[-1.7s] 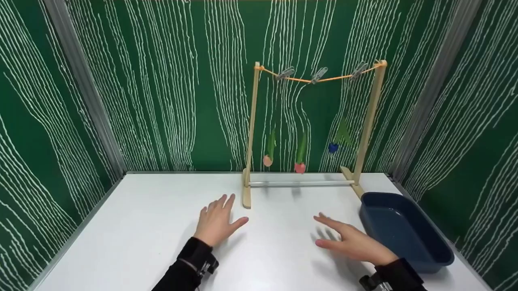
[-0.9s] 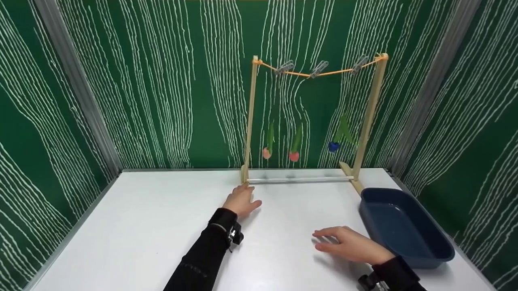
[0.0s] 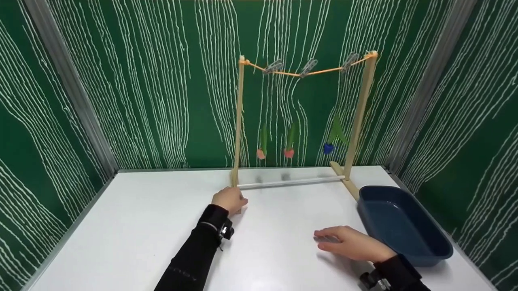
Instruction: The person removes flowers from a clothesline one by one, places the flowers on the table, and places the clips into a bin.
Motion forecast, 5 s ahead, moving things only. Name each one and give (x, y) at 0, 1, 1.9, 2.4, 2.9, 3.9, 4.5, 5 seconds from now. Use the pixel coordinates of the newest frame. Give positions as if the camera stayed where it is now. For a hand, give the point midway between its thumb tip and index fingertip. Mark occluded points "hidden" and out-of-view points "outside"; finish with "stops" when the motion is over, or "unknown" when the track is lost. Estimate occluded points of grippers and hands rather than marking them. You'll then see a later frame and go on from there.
wooden clothesline rack: (291, 182) (269, 198) (265, 202) (269, 207) (276, 216) (278, 224) stops
left hand: (254, 203) (224, 225) (221, 235) (221, 234) (224, 234) (223, 234) (225, 240) (236, 222)
right hand: (329, 238) (331, 230) (335, 215) (341, 226) (346, 234) (349, 236) stops

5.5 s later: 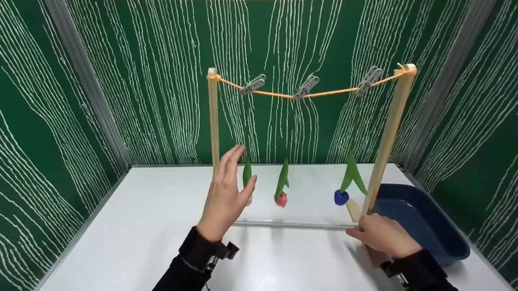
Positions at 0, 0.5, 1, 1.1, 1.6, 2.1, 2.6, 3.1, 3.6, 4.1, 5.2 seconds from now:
gray clothespin: (253, 84) (253, 84) (253, 84) (253, 84) (253, 84) (253, 84) (253, 84) (247, 89) (246, 89) (245, 92) (248, 86)
right hand: (364, 235) (361, 239) (323, 228) (318, 226) (294, 191) (283, 151) (276, 106) (270, 90) (267, 84) (264, 89) (271, 83)

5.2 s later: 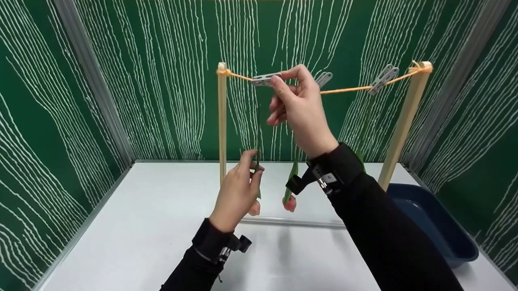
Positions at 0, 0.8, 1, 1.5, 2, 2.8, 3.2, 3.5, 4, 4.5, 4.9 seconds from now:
gray clothespin: (265, 80) (268, 74) (270, 78) (277, 97) (282, 130) (318, 181) (338, 196) (351, 203) (362, 211) (376, 209) (390, 203)
right hand: (283, 79) (287, 74) (288, 80) (296, 100) (304, 135) (337, 179) (354, 190) (366, 197) (376, 204) (390, 202) (402, 196)

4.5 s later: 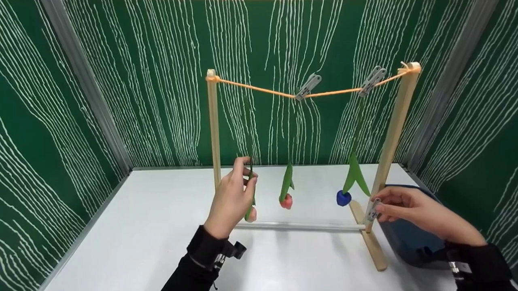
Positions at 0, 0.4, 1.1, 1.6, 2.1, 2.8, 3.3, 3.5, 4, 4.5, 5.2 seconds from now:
peach tulip: (251, 172) (252, 172) (252, 172) (252, 172) (253, 173) (267, 179) (286, 186) (287, 193) (298, 207) (299, 212) (297, 230)
gray clothespin: (374, 210) (388, 204) (396, 217) (400, 227) hidden hidden hidden hidden hidden hidden hidden
left hand: (265, 168) (265, 168) (265, 168) (266, 168) (266, 169) (281, 179) (293, 191) (298, 198) (304, 207) (304, 212) (303, 230)
right hand: (388, 203) (400, 197) (400, 212) (407, 226) (409, 229) (383, 201) (379, 195) (377, 192) (367, 192) (365, 202) (359, 225)

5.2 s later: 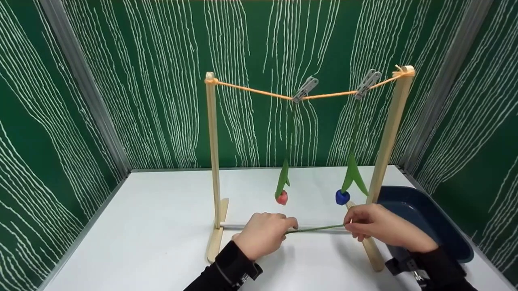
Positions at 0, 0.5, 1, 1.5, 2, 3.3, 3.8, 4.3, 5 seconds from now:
peach tulip: (295, 231) (292, 240) stops
left hand: (301, 231) (296, 237) (294, 242) (293, 239) (288, 238) (284, 211) (288, 170) (297, 161) (298, 171)
right hand: (356, 225) (351, 236) (350, 243) (351, 241) (350, 237) (348, 238) (348, 234) (349, 225) (333, 208)

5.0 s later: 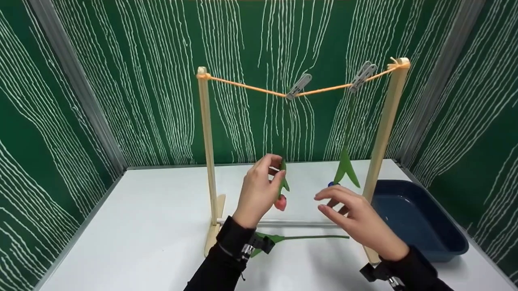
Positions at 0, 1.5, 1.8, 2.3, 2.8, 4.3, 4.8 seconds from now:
right hand: (329, 202) (318, 84) (314, 79) (314, 82) (306, 84) (312, 73) (324, 65)

